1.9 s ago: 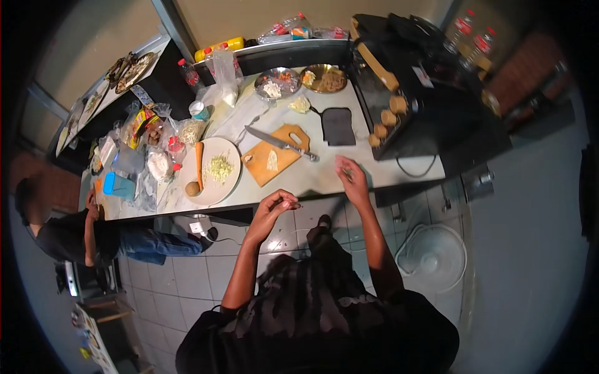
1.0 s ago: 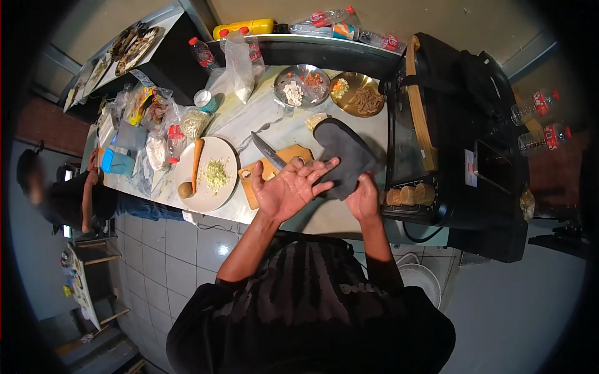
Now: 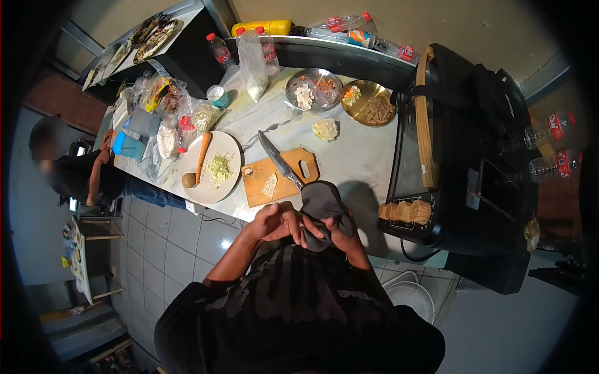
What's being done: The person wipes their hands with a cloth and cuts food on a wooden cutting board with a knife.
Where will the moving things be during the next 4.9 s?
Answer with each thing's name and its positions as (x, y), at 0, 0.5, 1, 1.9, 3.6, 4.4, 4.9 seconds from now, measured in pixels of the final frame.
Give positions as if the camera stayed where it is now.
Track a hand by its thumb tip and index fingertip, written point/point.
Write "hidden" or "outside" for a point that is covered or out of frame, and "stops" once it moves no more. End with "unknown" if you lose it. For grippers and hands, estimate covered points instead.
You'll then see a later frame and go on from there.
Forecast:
dark grey cloth mitt: (324, 210) (318, 191) (291, 195) (297, 172) (247, 184) (272, 207) (269, 234)
left hand: (268, 198)/(294, 240) (239, 189)/(286, 232) (256, 267)/(275, 268) (177, 174)/(214, 201) (255, 183)/(220, 133) (279, 213)/(291, 206) (275, 220)/(284, 212)
right hand: (318, 224)/(324, 202) (308, 221)/(312, 193) (301, 207)/(283, 212) (329, 189)/(310, 171) (287, 198)/(280, 172) (263, 234)/(276, 212) (264, 225)/(261, 208)

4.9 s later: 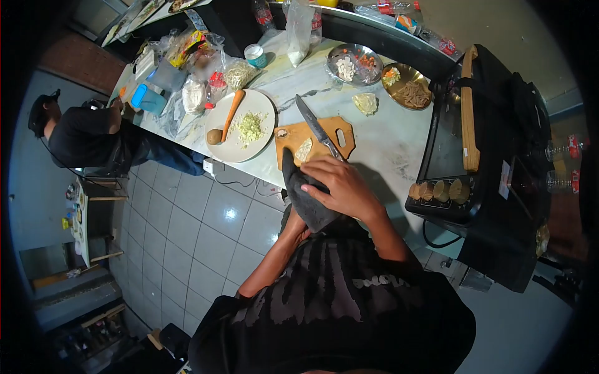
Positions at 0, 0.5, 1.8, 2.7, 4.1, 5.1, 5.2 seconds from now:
dark grey cloth mitt: (307, 196) (305, 184) (274, 187) (253, 167) (271, 184) (346, 134) (384, 118)
left hand: (311, 184)/(319, 177) (299, 165)/(313, 158) (255, 197)/(276, 179) (232, 181)/(250, 164) (273, 196)/(289, 190) (305, 117)/(345, 135) (284, 125)/(322, 156)
right hand: (305, 185)/(304, 167) (330, 182)/(329, 150) (211, 269)/(236, 150) (224, 245)/(249, 153) (265, 163)/(260, 117) (365, 128)/(365, 122) (409, 135)/(406, 119)

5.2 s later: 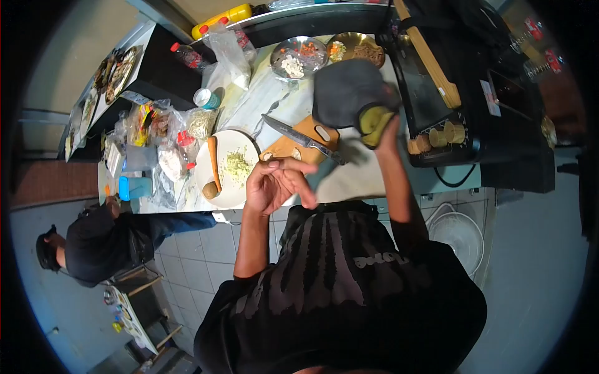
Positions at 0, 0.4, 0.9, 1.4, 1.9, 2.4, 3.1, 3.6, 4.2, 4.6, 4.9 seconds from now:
dark grey cloth mitt: (351, 95) (297, 166) (384, 108) (375, 89) stops
large kitchen knife: (301, 138) (301, 138) (301, 138) (301, 137) (304, 131) (284, 129) (298, 125) (301, 129) (311, 150) (298, 164) (295, 161)
left hand: (263, 162)/(313, 172) (335, 169)/(334, 149) (302, 149)/(294, 114) (296, 167)/(293, 153) (294, 161)/(288, 142) (286, 152)/(286, 142) (283, 148)/(279, 148) (292, 159)/(291, 149) (287, 144)/(286, 140) (285, 149)/(283, 145) (292, 155)/(289, 148)
right hand: (381, 102)/(371, 87) (316, 191)/(314, 170) (399, 93)/(392, 94) (318, 153)/(321, 135) (319, 148)/(326, 140) (298, 159)/(304, 150) (305, 162)/(313, 155) (311, 161)/(317, 155) (323, 178)/(332, 178) (325, 194)/(323, 179) (326, 193)/(315, 175)

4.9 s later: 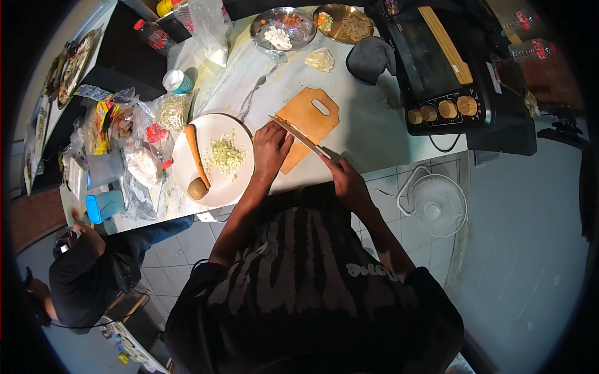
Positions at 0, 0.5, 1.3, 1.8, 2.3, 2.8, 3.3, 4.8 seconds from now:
large kitchen knife: (304, 139) (306, 132) (309, 131) (312, 134) (321, 138) (318, 132) (317, 132) (299, 129)
left hand: (291, 134)/(286, 126) (293, 134)/(287, 125) (293, 136)/(287, 128) (284, 108)/(282, 102) (316, 82)/(310, 67) (266, 114)/(265, 113) (287, 131)/(283, 124) (290, 131)/(284, 123)
right hand: (335, 171)/(322, 152) (336, 165)/(324, 146) (338, 164)/(323, 142) (337, 165)/(321, 142) (331, 161)/(320, 139) (333, 151)/(322, 138) (335, 152)/(332, 160) (325, 144)/(331, 149)

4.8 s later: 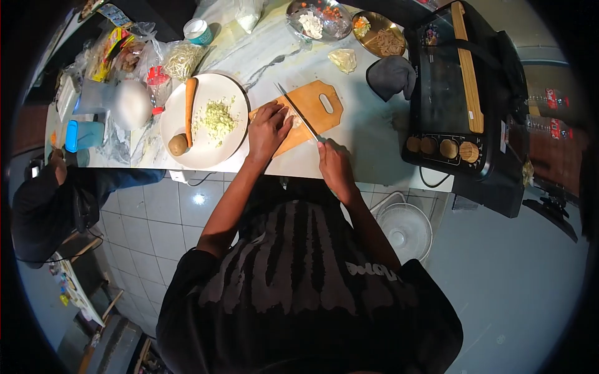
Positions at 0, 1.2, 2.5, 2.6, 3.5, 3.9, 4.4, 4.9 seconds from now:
right hand: (320, 140)/(324, 148) (326, 147)/(331, 157) (323, 145)/(330, 154) (322, 146)/(329, 154) (321, 145)/(326, 152) (326, 147)/(329, 154) (323, 151)/(327, 161) (323, 152)/(327, 161)

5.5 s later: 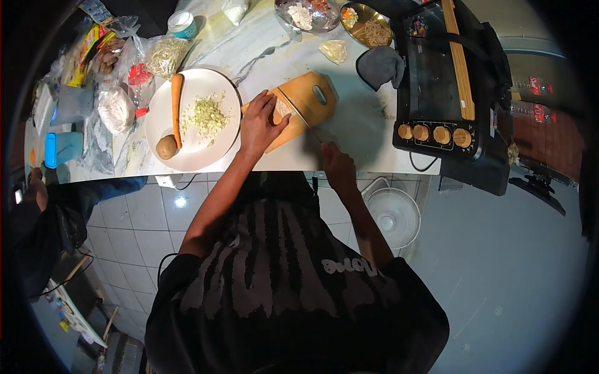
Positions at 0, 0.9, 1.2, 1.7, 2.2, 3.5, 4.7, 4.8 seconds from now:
large kitchen knife: (302, 119) (334, 107) (295, 88) (293, 69) (282, 62) (309, 55) (292, 60) (291, 60)
thin pale cabbage slice: (283, 109) (281, 116) (286, 112) (290, 103) (287, 96) (301, 93) (286, 118) hidden
left hand: (287, 113)/(274, 95) (285, 121)/(277, 104) (285, 112)/(281, 96) (291, 103)/(292, 93) (291, 93)/(285, 91) (297, 92)/(295, 85) (287, 103)/(284, 92) (295, 101)/(295, 88)
right hand: (324, 144)/(327, 147) (336, 136)/(343, 139) (303, 114)/(315, 105) (300, 102)/(308, 94) (297, 102)/(305, 94) (301, 96)/(307, 90) (308, 96)/(314, 85) (307, 96)/(313, 85)

